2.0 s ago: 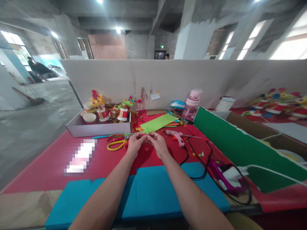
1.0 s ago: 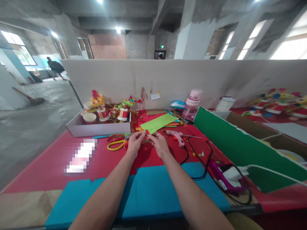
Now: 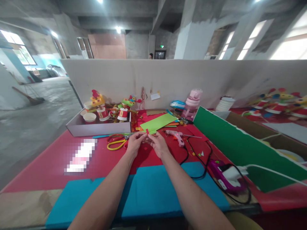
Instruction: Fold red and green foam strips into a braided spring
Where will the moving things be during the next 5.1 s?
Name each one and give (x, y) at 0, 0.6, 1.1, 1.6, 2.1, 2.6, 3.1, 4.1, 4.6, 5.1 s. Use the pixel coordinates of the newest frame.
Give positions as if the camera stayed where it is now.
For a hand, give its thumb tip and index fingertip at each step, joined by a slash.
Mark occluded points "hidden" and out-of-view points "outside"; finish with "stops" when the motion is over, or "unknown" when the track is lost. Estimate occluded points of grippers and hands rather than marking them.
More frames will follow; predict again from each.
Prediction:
right hand: (148, 134)/(150, 133) (149, 133)/(150, 133) (149, 134)/(152, 134) (149, 134)/(152, 134) (148, 135)/(152, 136) (148, 134)/(149, 134) (148, 135)/(150, 135) (149, 133)/(151, 136) (154, 131)/(155, 132) (148, 135)/(148, 135)

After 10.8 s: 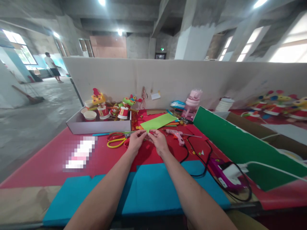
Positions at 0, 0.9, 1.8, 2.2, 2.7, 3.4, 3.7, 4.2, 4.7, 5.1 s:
right hand: (148, 133)/(150, 131) (148, 132)/(149, 132) (150, 133)/(148, 132) (150, 132)/(148, 132) (147, 133)/(147, 133) (149, 131)/(149, 133) (153, 129)/(152, 132) (149, 132)/(150, 133) stops

